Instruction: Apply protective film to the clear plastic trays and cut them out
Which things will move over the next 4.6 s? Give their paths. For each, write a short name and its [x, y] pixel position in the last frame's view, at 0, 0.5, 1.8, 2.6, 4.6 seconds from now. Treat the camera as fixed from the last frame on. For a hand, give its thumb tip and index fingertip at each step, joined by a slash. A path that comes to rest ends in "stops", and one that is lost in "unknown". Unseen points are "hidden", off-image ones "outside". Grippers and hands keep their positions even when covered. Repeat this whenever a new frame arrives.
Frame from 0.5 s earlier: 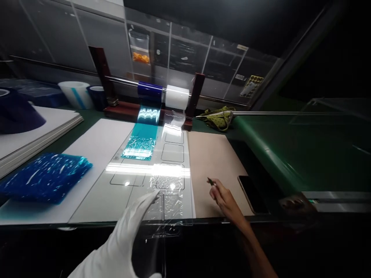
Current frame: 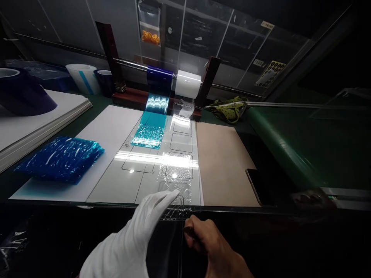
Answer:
slim metal craft knife: [211, 196] [195, 233] [205, 237] [233, 180] hidden
clear plastic tray: [177, 236] [184, 240] [194, 242] [178, 211] [175, 191]
left hand: [165, 259]/[170, 194] outside/[189, 195] [197, 277]/[207, 197] [181, 232]/[180, 172] [95, 144]/[128, 145]

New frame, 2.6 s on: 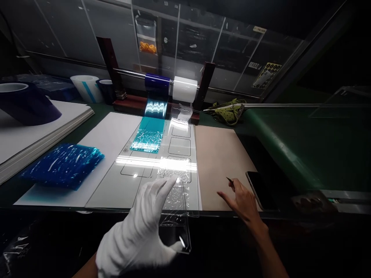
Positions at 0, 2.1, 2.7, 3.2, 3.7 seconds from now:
clear plastic tray: [176, 216] [173, 196] stops
blue protective film strip on roll: [151, 129] [151, 129] [150, 127] [141, 124] [113, 146]
left hand: [174, 238]/[173, 177] [93, 150]/[126, 150] [143, 122]/[141, 124] [131, 138]/[130, 139] [89, 171]/[75, 177]
right hand: [218, 193]/[227, 189] [180, 156]/[177, 131] [181, 156]/[185, 133] [158, 144]/[158, 151] [121, 200]/[125, 211]

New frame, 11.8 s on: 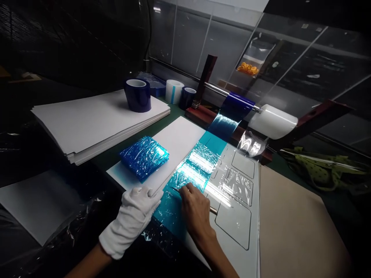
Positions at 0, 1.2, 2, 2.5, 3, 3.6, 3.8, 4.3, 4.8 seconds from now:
slim metal craft knife: [196, 201] [196, 200] [191, 196] [189, 195] [222, 191] [204, 167] [222, 180] [228, 211] [220, 218]
clear plastic tray: [168, 212] [167, 221] [143, 147] [144, 152] stops
clear plastic tray: [190, 179] [190, 179] [190, 179] [190, 179] [189, 185] [188, 186] [189, 185] [191, 184] [191, 193]
left hand: [159, 198]/[155, 195] [153, 217]/[136, 230] [127, 143]/[127, 148] [130, 144]/[130, 147] [180, 171]/[180, 168] [183, 169]/[180, 166] [183, 170]/[181, 166] [194, 205]/[186, 169] [174, 201]/[186, 178]
right hand: [188, 193]/[182, 198] [191, 194]/[188, 194] [189, 193]/[187, 194] [189, 193]/[187, 195] [209, 180]/[206, 181] [193, 163]/[194, 165] [213, 173]/[209, 177] [220, 202]/[215, 203] [213, 209]/[207, 218]

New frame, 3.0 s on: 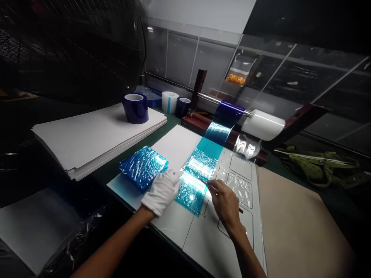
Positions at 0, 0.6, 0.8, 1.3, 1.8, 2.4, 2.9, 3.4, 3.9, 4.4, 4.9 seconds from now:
slim metal craft knife: [222, 195] [203, 173] [221, 184] [231, 217] [224, 225] outside outside outside outside [284, 262] [284, 239]
clear plastic tray: [190, 192] [189, 194] [190, 193] [192, 192] [192, 201] [183, 238] [148, 162] [145, 164] [153, 168] stops
left hand: [180, 179]/[180, 175] [183, 177]/[180, 174] [183, 178]/[181, 174] [197, 213]/[186, 177] [176, 210]/[186, 185] unknown
right hand: [209, 186]/[206, 187] [192, 170]/[194, 171] [213, 178]/[209, 183] [222, 207]/[217, 208] [214, 215]/[210, 225] [216, 258]/[210, 246] [234, 263]/[226, 252] [232, 263]/[224, 254] [252, 259]/[237, 240] [280, 255]/[269, 246] [270, 223]/[268, 228]

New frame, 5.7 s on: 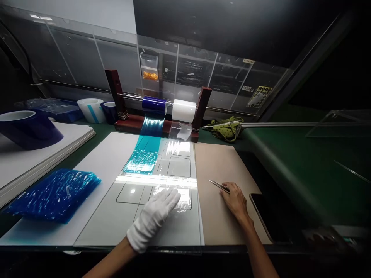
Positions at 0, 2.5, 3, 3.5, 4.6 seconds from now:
slim metal craft knife: [224, 188] [229, 197] stops
clear protective film strip on roll: [177, 170] [172, 176] stops
joined pair of clear plastic trays: hidden [325, 69] hidden hidden [244, 176]
right hand: [223, 190]/[221, 186] [344, 60]/[311, 76] unknown

